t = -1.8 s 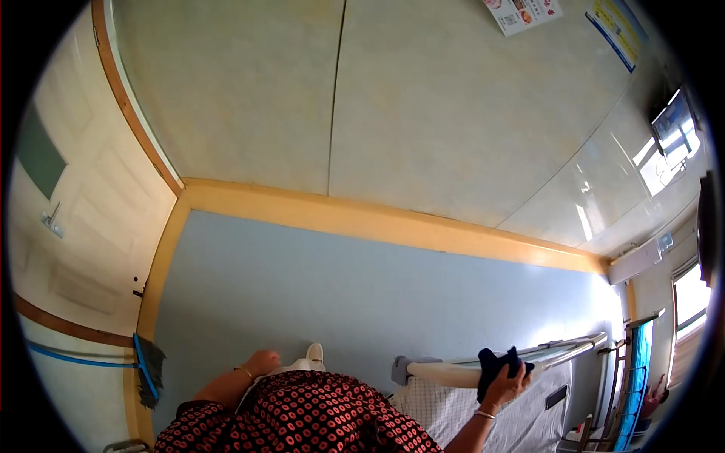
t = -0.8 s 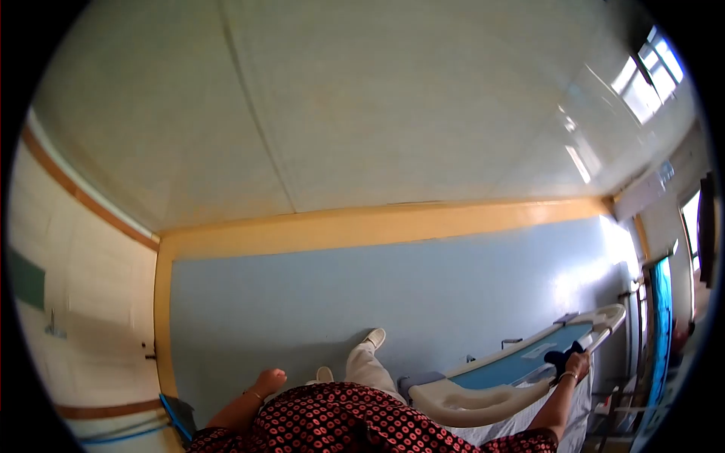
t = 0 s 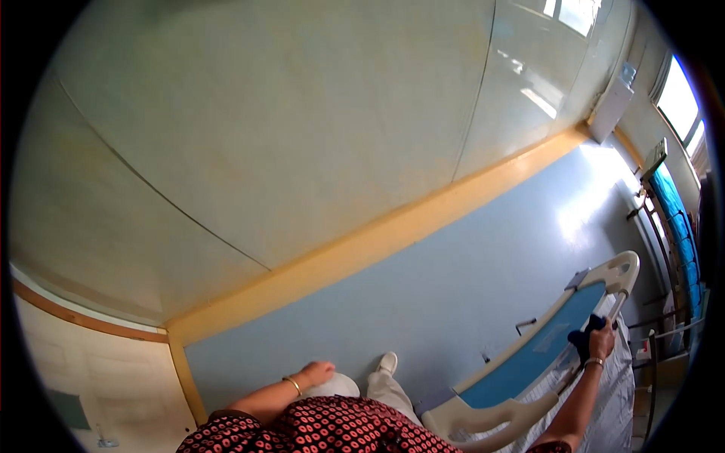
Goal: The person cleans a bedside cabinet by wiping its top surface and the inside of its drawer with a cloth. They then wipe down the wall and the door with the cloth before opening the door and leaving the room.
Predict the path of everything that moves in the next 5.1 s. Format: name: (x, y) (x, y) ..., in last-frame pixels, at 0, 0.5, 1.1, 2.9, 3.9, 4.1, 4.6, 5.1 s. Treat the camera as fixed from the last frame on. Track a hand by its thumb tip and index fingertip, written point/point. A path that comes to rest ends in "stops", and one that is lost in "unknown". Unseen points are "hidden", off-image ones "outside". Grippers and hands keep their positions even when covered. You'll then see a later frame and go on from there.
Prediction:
dark blue cloth: (586, 336) (557, 371) (290, 272) (118, 96) (119, 18) (123, 0) outside (252, 54)
left hand: (333, 373)/(333, 369) (323, 352)/(324, 351) (283, 272)/(295, 270) (125, 95)/(116, 89) unknown
right hand: (598, 334)/(606, 319) (576, 363)/(577, 360) (282, 275)/(285, 252) (335, 192)/(336, 179) unknown

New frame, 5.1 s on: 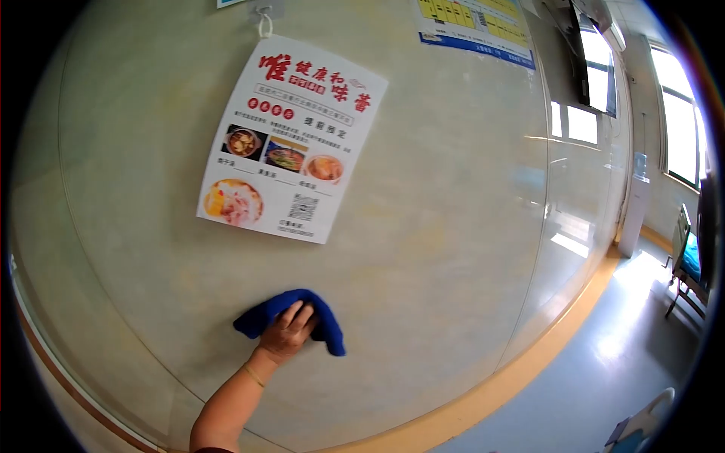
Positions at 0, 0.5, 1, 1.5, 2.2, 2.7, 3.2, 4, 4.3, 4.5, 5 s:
dark blue cloth: (294, 317) (418, 256) (410, 219) (438, 88) (527, 91) (487, 84) (543, 79) (546, 95) (527, 91) (509, 124) (518, 82)
left hand: (319, 320)/(329, 312) (429, 260)/(429, 245) (238, 291)/(215, 274) (237, 294)/(212, 277) (230, 299)/(210, 282) (230, 293)/(210, 282) (225, 299)/(204, 289) unknown
right hand: (478, 452)/(477, 452) (420, 271)/(433, 246) (393, 239)/(406, 198) (439, 86)/(444, 64) (517, 85)/(524, 78) (481, 86)/(486, 71) (541, 73)/(545, 67) (545, 93)/(548, 83) (522, 93)/(527, 81) (507, 130)/(509, 111) (511, 81)/(516, 70)

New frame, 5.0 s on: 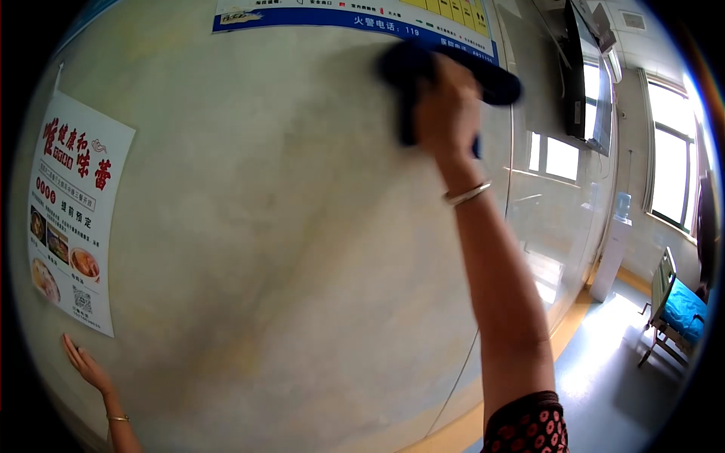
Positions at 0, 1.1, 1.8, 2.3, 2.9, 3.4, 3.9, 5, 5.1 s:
dark blue cloth: (436, 85) (440, 287) (400, 187) (287, 419) (118, 370) (272, 442) (102, 404) hidden hidden
left hand: (77, 348)/(64, 334) (287, 403)/(253, 398) (288, 425)/(257, 405) unknown
right hand: (422, 83)/(434, 62) (440, 298)/(431, 294) (378, 197)/(376, 168) (301, 429)/(286, 433) (131, 385)/(117, 379) (282, 449)/(281, 447) (109, 411)/(102, 408) unknown

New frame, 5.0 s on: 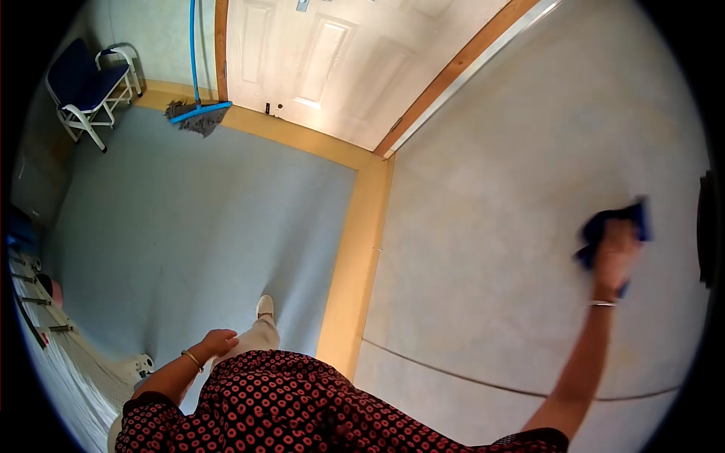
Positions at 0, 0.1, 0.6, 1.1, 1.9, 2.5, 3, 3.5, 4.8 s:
dark blue cloth: (612, 238) (653, 218) (618, 169) (552, 98) (337, 3) outside (247, 9) outside outside
white door with glass pane: (368, 51) (368, 51) (368, 51) (368, 51) (368, 51) (368, 51) (368, 51) (396, 23) (434, 115)
left hand: (237, 340)/(235, 336) (231, 324)/(228, 320) (212, 305)/(210, 303) (238, 198)/(235, 200) (228, 102)/(227, 107) (206, 73)/(206, 77) (244, 10)/(249, 14) outside outside
right hand: (605, 232)/(612, 217) (657, 210)/(669, 196) (614, 157)/(628, 141) (542, 95)/(550, 83) (344, 1)/outside outside (258, 10)/(259, 3) outside (310, 70)/(321, 76)

